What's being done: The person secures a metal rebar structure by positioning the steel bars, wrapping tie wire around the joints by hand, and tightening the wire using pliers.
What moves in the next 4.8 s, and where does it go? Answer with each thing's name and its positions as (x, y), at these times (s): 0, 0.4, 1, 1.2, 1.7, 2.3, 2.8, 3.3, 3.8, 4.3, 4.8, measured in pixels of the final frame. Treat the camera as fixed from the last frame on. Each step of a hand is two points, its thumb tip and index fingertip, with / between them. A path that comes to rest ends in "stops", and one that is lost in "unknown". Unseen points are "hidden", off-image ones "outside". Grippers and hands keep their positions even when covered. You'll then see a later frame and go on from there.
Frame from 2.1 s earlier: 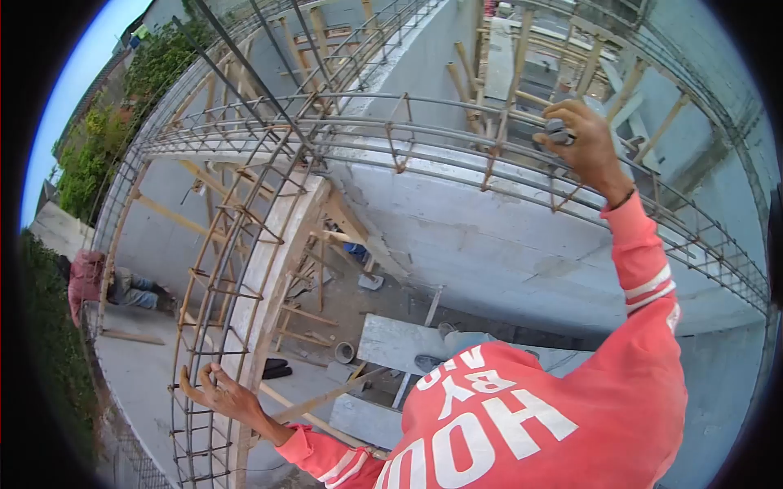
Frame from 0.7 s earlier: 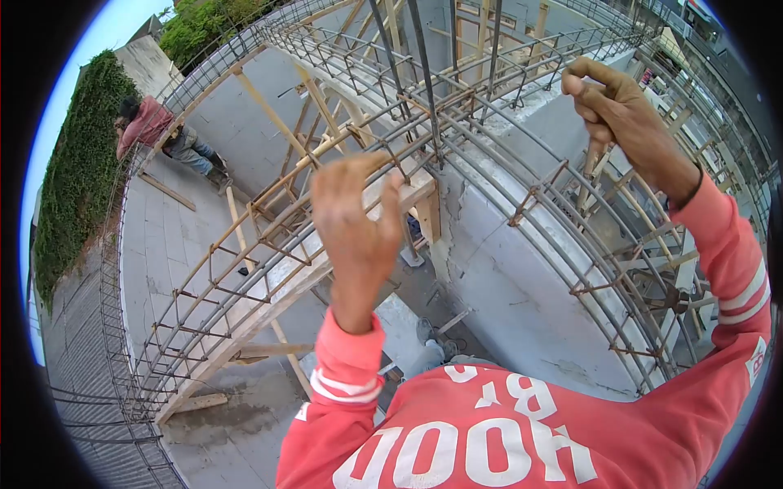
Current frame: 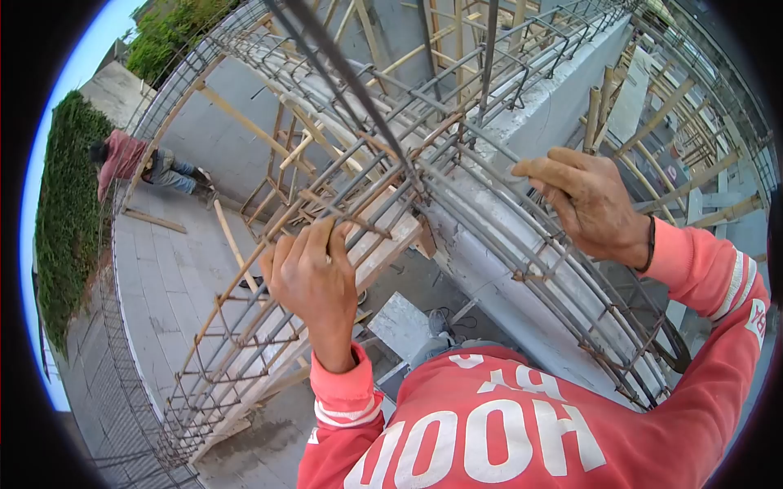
thin tie wire: (514, 181) (515, 183) (534, 112) (539, 92) (547, 48) (542, 69) (550, 52) (552, 64) (542, 69) (529, 73) (445, 116)
left hand: (339, 222)/(331, 224) (339, 226)/(328, 225) (338, 225)/(328, 225) (338, 226)/(328, 225) (339, 224)/(325, 221) (412, 43)/(247, 4) unknown
right hand: (543, 184)/(524, 173) (537, 184)/(537, 170) (657, 70)/(653, 57) unknown

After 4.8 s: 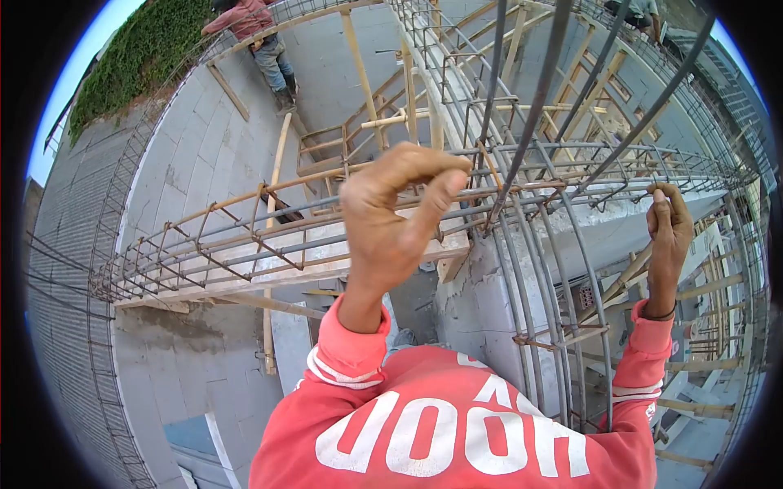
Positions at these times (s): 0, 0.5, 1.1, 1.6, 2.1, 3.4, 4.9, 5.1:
thin tie wire: (563, 178) (561, 190) (563, 240) (555, 255) (556, 260) (549, 243) (537, 218) (540, 219)
left hand: (457, 173)/(457, 160) (466, 195)/(466, 188) (501, 276)/(503, 274) (509, 278)/(510, 269) (535, 279)/(538, 262) (503, 257)/(505, 251) (533, 261)/(526, 223) (535, 264)/(529, 226)
right hand: (659, 190)/(648, 190) (649, 193)/(639, 194) (608, 228)/(599, 221) (602, 256)/(594, 248) (571, 266)/(570, 276) (594, 239)/(589, 246) (546, 226)/(541, 220) (546, 226)/(542, 218)

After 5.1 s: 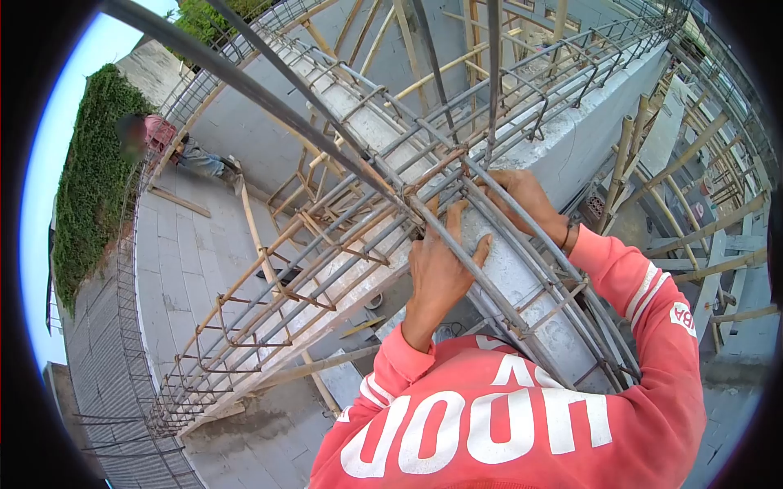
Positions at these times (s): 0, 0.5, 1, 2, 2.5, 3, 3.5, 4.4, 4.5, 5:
left hand: (488, 239)/(462, 204) (480, 241)/(468, 210) (471, 252)/(477, 242) (452, 244)/(461, 203) (462, 236)/(454, 191) (462, 240)/(460, 192) (470, 244)/(460, 194) (459, 245)/(453, 197) (459, 244)/(453, 196) (462, 238)/(449, 191)
right hand: (484, 191)/(478, 184) (495, 188)/(486, 181) (477, 189)/(482, 183) (474, 202)/(478, 189) (477, 196)/(480, 189) (477, 195)/(485, 187) (496, 206)/(488, 191) (484, 190)/(480, 182) (481, 188)/(477, 182) (492, 189)/(498, 191)

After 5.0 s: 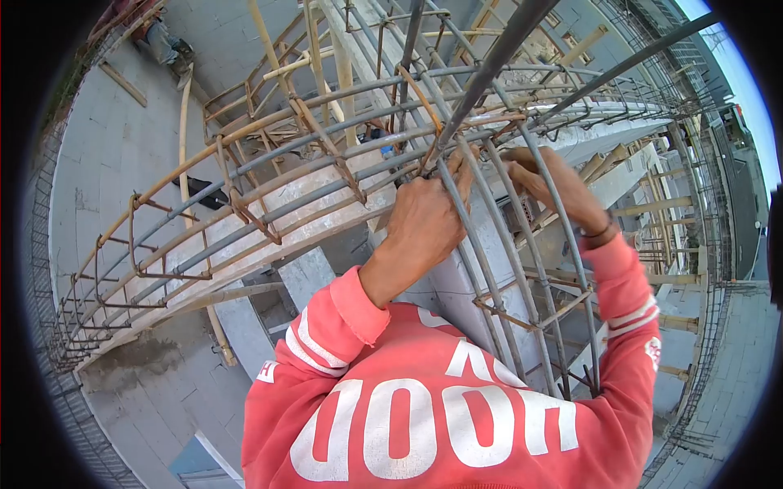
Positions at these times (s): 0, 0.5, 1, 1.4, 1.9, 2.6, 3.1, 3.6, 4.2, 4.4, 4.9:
long-handled steel pliers: hidden (637, 414) (601, 426) (632, 448) (627, 348) (590, 226) (536, 282) (577, 216) (543, 191) stops
thin tie wire: (489, 154) (484, 144) (491, 148) (484, 145) (484, 145) (483, 144) (476, 145) (473, 155) (488, 154) stops
left hand: (458, 202)/(468, 149) (466, 201)/(484, 157) (468, 202)/(490, 155) (461, 204)/(479, 145) unknown
right hand: (507, 166)/(505, 169) (712, 293)/(718, 264) (573, 453)/(597, 436) (620, 474)/(642, 470) unknown

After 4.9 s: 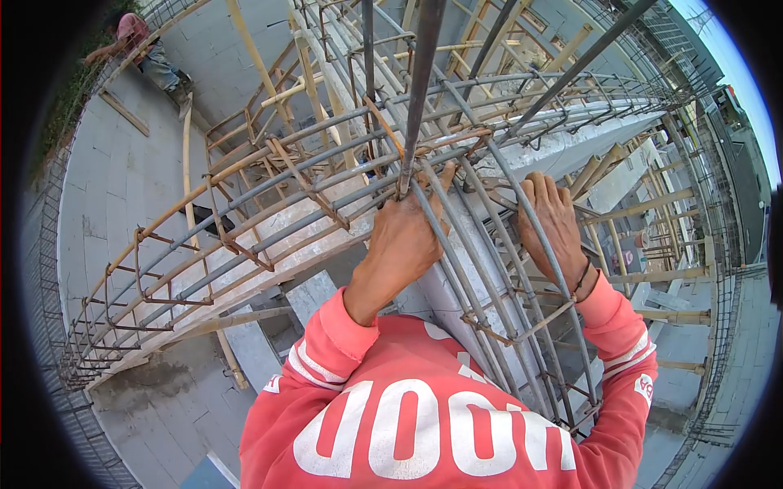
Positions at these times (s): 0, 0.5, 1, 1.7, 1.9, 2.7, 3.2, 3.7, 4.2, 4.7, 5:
long-handled steel pliers: (524, 199) (519, 206) (514, 207) (518, 201) (515, 205) (518, 208) (521, 192) (511, 189) (516, 199) (523, 190) (525, 206)
right hand: (526, 206)/(529, 195) (529, 209)/(526, 200) (526, 210)/(524, 195) (526, 207)/(526, 196) (526, 212)/(525, 198) (527, 225)/(530, 186) (535, 195)/(523, 163) (534, 202)/(525, 181) (531, 229)/(528, 187) (551, 208)/(555, 173) (546, 221)/(558, 220)

